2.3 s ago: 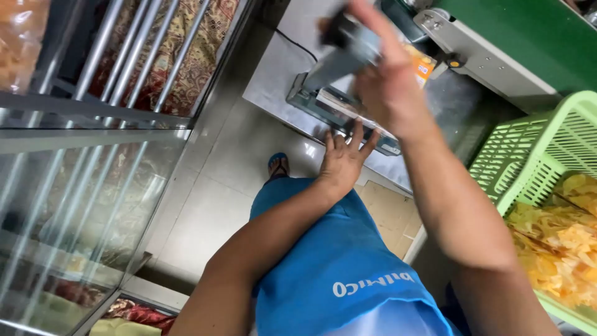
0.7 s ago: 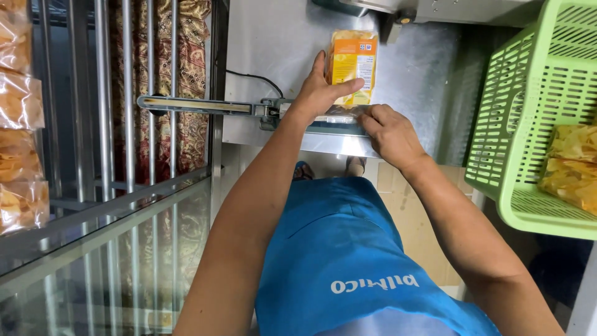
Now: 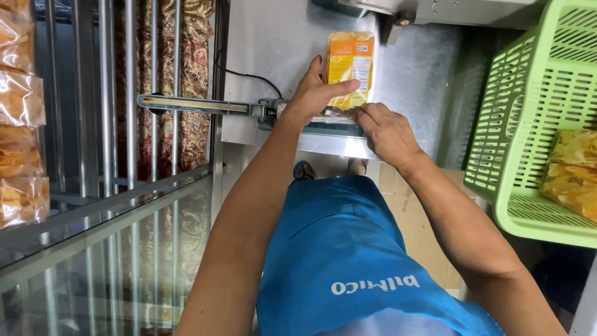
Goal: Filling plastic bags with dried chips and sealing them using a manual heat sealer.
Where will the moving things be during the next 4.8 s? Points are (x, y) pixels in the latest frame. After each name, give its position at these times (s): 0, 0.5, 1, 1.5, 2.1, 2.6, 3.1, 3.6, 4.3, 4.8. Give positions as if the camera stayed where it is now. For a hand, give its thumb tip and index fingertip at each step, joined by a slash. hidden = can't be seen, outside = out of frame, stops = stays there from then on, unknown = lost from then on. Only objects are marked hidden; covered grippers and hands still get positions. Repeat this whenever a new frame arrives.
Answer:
manual heat sealer with hinged arm: (276, 114) (276, 114) (276, 114) (276, 114) (276, 114) (276, 114) (276, 114) (301, 118) (320, 112) (320, 112)
chip bag with yellow-orange label: (351, 71) (336, 49) (295, 78) (239, 100) (176, 97) outside outside hidden hidden hidden
left hand: (357, 85)/(320, 57) (345, 72)/(323, 34) (323, 90)/(255, 67) (122, 131)/(78, 136) outside (84, 182)/(38, 183) (55, 171)/outside (298, 148)/(293, 123) (452, 139)/(464, 122) outside
right hand: (369, 125)/(357, 115) (351, 129)/(360, 89) (352, 101)/(343, 63) (276, 99)/(266, 71) (207, 105)/(206, 72) outside (37, 174)/(28, 146) (356, 125)/(351, 108) outside outside

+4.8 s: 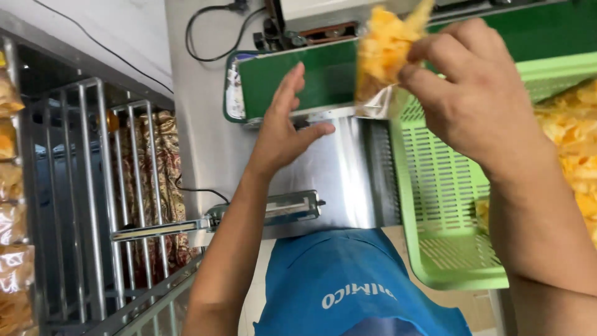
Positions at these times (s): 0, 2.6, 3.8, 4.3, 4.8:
chip bag with yellow-orange label: (387, 58) (203, 90) (154, 144) (176, 135) (183, 132)
pink cloth: hidden (511, 34) (361, 72) (339, 74) (317, 76)
left hand: (332, 127)/(300, 66) (234, 107)/(170, 74) (186, 156)/(115, 132) (209, 147)/(135, 119) (216, 146)/(148, 118)
right hand: (427, 60)/(409, 70) (517, 24)/(497, 30) (377, 100)/(373, 91) unknown

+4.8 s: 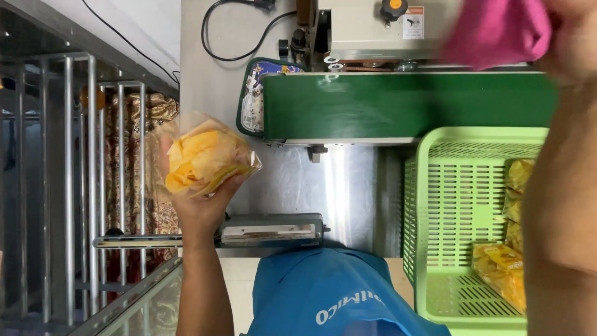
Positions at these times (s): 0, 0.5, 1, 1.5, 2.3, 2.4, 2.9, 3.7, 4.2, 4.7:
chip bag with yellow-orange label: (205, 159) (192, 164) (194, 161) (178, 164) (233, 128) (260, 102) (307, 89) (319, 91) (328, 96) (324, 98)
pink cloth: (340, 113) (314, 110) (311, 113) (380, 122) (307, 117) (318, 119) (335, 119) (305, 108) stops
left hand: (240, 177)/(166, 138) (225, 182)/(151, 142) (225, 183)/(155, 139) (212, 183)/(137, 139) (259, 157)/(197, 101) (285, 137)/(225, 75) (314, 124)/(283, 72) (316, 137)/(283, 71) (321, 128)/(292, 82) (314, 120)/(302, 93)

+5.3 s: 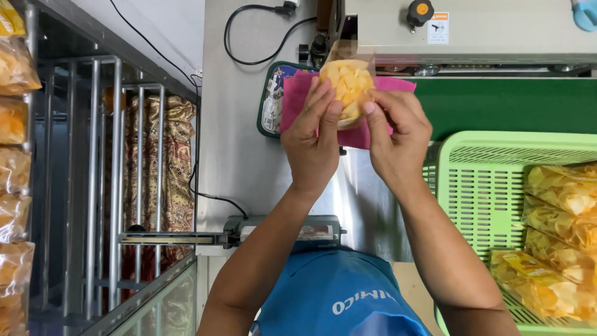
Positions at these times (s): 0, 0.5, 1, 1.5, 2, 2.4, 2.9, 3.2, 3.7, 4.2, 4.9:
chip bag with yellow-orange label: (347, 90) (346, 102) (364, 112) (359, 101) (359, 101) (354, 100) (358, 97) (355, 93) (349, 96) (352, 103) (356, 85)
left hand: (338, 105)/(332, 87) (342, 109)/(329, 85) (359, 149)/(333, 81) (352, 147)/(326, 80) (364, 138)/(324, 89) (360, 134)/(316, 77) (349, 117)/(339, 97) (348, 111)/(339, 95) (350, 113)/(341, 104) (353, 117)/(348, 112) (354, 100)/(345, 92)
right hand: (368, 101)/(370, 88) (362, 103)/(370, 89) (356, 144)/(388, 84) (355, 144)/(369, 85) (346, 142)/(361, 91) (346, 138)/(378, 79) (367, 115)/(379, 92) (371, 108)/(379, 90) (362, 111)/(372, 98) (371, 111)/(369, 107) (369, 99)/(374, 90)

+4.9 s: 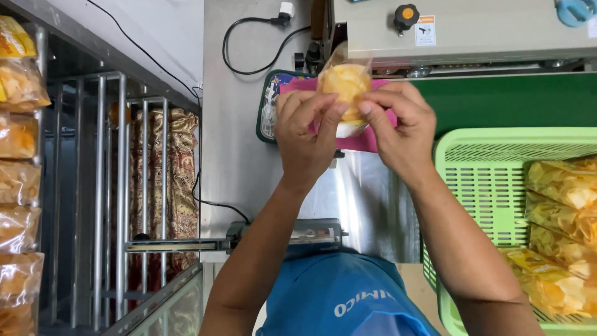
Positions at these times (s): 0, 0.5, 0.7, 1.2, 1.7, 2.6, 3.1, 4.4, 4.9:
chip bag with yellow-orange label: (345, 91) (342, 97) (344, 109) (349, 117) (350, 119) (351, 121) (353, 121) (357, 122) (349, 127)
left hand: (343, 105)/(335, 98) (345, 111)/(340, 106) (345, 124)/(341, 124) (347, 113)/(345, 113) (341, 102)/(338, 86) (346, 99)/(327, 82) (349, 98)/(334, 92) (355, 110)/(354, 105) (350, 112)/(349, 114)
right hand: (359, 104)/(363, 95) (353, 107)/(355, 101) (357, 122)/(357, 118) (356, 117)/(360, 107) (362, 117)/(365, 108) (362, 102)/(368, 101) (362, 103)/(368, 102) (370, 109)/(373, 93) (354, 112)/(355, 107)

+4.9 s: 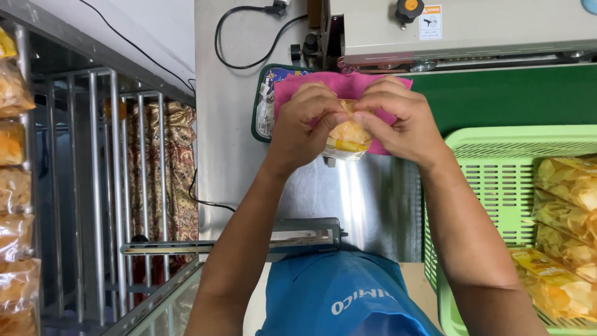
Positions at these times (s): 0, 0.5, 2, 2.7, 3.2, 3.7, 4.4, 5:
chip bag with yellow-orange label: (348, 131) (350, 123) (335, 126) (337, 180) (303, 193) (298, 206) (297, 213) (298, 208)
left hand: (348, 115)/(347, 116) (342, 109)/(339, 116) (323, 102)/(325, 96) (318, 157)/(322, 155) (296, 210)/(293, 209) (293, 242)/(296, 242) (294, 260)/(296, 250) (303, 261)/(303, 246)
right hand: (353, 114)/(354, 109) (368, 122)/(365, 95) (355, 97)/(352, 91) (356, 156)/(352, 156) (320, 206)/(319, 207) (317, 244)/(314, 243) (310, 253)/(308, 248) (311, 253)/(309, 250)

